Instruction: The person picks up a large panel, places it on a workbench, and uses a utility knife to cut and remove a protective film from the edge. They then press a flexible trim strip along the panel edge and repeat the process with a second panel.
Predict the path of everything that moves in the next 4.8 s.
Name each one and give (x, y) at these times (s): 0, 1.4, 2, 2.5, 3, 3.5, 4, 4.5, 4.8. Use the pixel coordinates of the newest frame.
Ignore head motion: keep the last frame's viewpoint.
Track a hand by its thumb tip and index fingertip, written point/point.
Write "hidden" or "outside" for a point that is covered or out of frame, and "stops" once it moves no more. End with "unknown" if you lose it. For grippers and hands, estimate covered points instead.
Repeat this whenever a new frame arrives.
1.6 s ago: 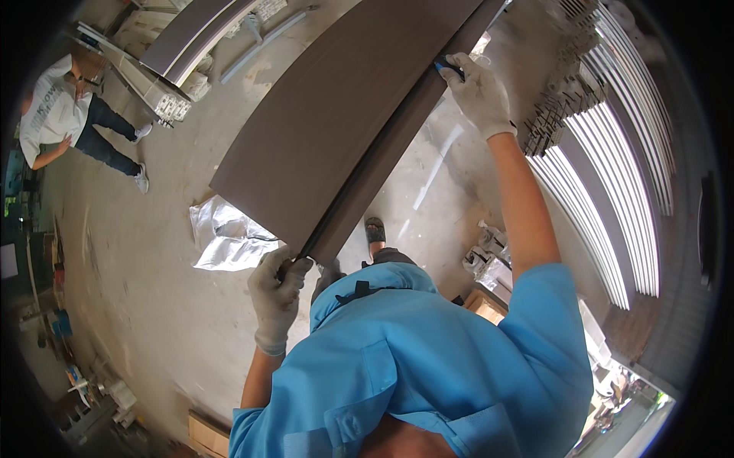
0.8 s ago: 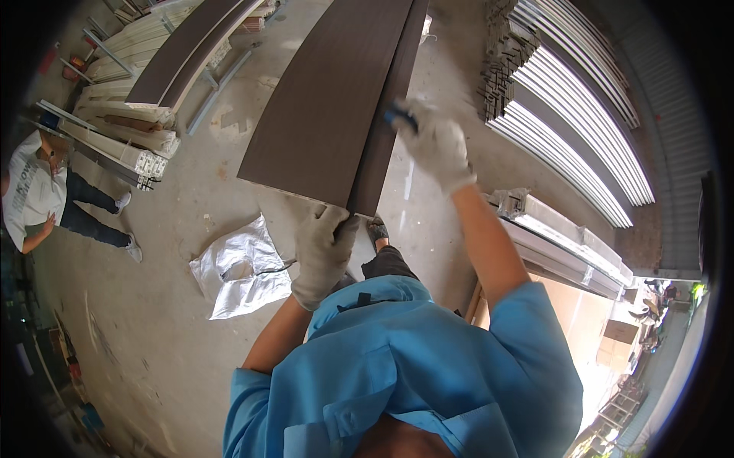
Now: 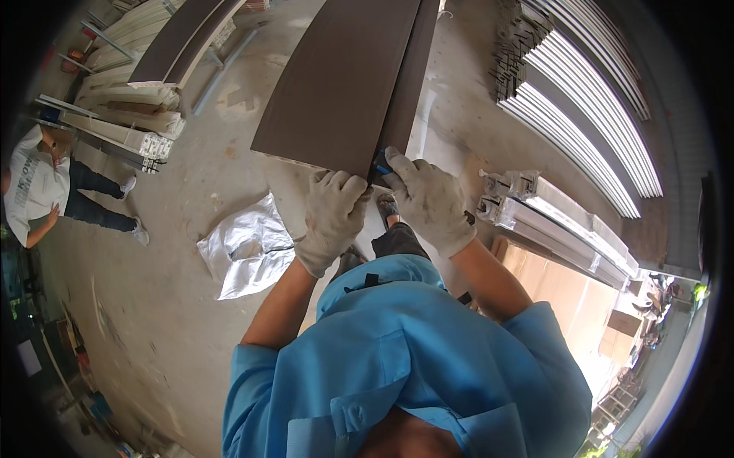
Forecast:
blue utility knife: (385, 167) (381, 166) (415, 202) (404, 241) (408, 228) (393, 240) (391, 230) (469, 194) (421, 128)
long black rubber trim strip: (281, 248) (284, 240) (300, 229) (300, 229) (302, 236) (306, 247) (293, 274) (315, 255) (319, 245)
left hand: (366, 192)/(363, 192) (351, 195)/(346, 188) (397, 239)/(394, 223) (383, 260)/(392, 258) (362, 229)/(362, 222) (336, 249)/(344, 251) (340, 258)/(351, 266) (356, 209)/(346, 197) (378, 195)/(366, 184)
right hand: (391, 177)/(394, 152) (377, 190)/(354, 177) (429, 199)/(397, 181) (420, 239)/(416, 210) (422, 256)/(417, 235) (403, 266)/(410, 245) (397, 241)/(407, 232) (456, 208)/(458, 201) (413, 156)/(405, 131)

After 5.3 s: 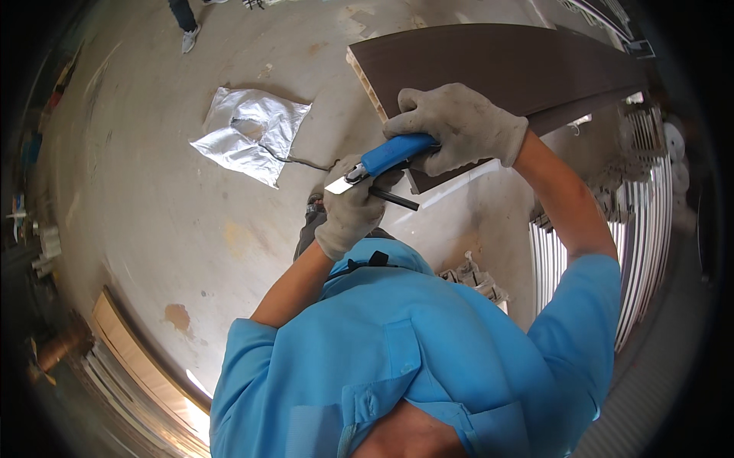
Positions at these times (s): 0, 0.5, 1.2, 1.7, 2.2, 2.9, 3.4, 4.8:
blue utility knife: (388, 156) (417, 144) (431, 176) (452, 180) (566, 205) (500, 197) (496, 205) (570, 226)
long black rubber trim strip: (315, 165) (308, 168) (346, 138) (340, 137) (346, 153) (315, 151) (362, 142) outside
left hand: (384, 178)/(393, 160) (376, 171)/(379, 150) (354, 53)/(357, 55) (348, 51)/(354, 57) (348, 102)/(344, 101) (390, 176)/(391, 165) (360, 62)/(369, 47) unknown
right hand: (425, 158)/(397, 137) (426, 160)/(405, 130) (414, 160)/(422, 150) (422, 156)/(430, 140) (564, 199)/(549, 199) (470, 195)/(459, 192) (424, 181)/(446, 181) (524, 212)/(524, 208)

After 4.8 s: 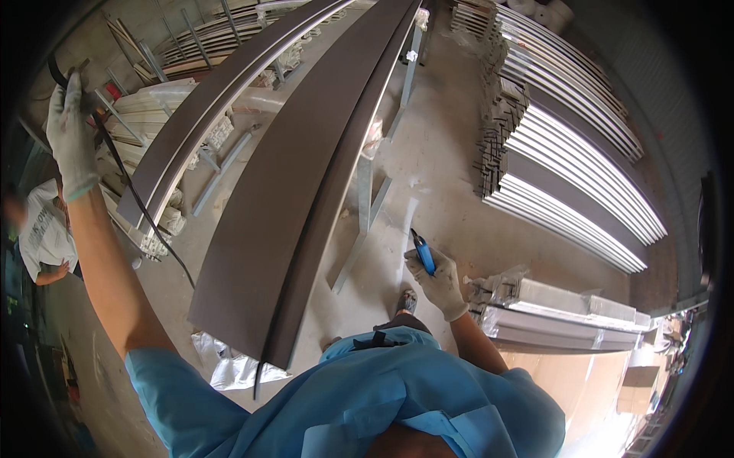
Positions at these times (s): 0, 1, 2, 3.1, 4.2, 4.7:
dark brown grooved panel: (304, 155) (304, 155) (304, 155) (304, 155) (375, 38) (458, 62)
blue utility knife: (423, 253) outside (446, 41) (539, 96) stops
long black rubber trim strip: (140, 206) (367, 15) hidden (373, 128) (373, 128) hidden
left hand: (75, 84)/(79, 75) (318, 88)/(316, 87) (284, 66)/(283, 70) (304, 66)/(295, 82) (357, 41)/(328, 48) (456, 65)/(420, 50)
right hand: (408, 263)/(409, 257) outside (448, 45)/(444, 49) (436, 77)/(433, 74) (411, 33)/(391, 43) (498, 65)/(474, 65)

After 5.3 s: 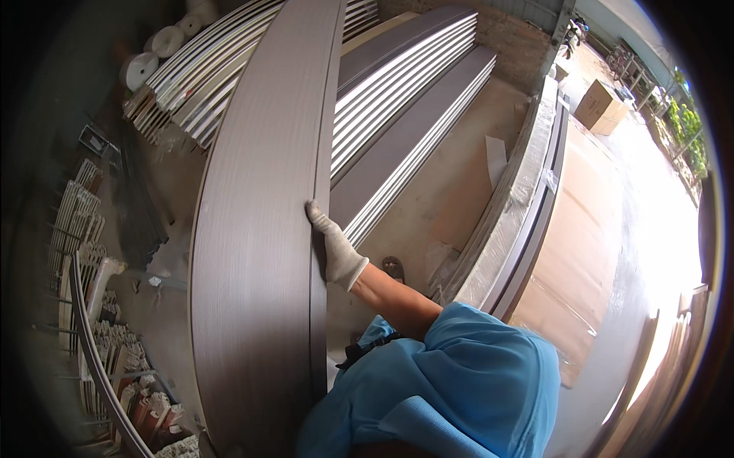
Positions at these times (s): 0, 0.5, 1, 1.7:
dark brown grooved panel: (259, 223) (407, 150) (437, 130) (444, 109)
left hand: (235, 442)/(203, 431) (346, 217)/(322, 227) (384, 134)/(359, 145) (421, 91)/(401, 103)
right hand: (308, 199)/(290, 218) (457, 126)/(435, 139) (474, 106)/(460, 117) (480, 85)/(472, 94)

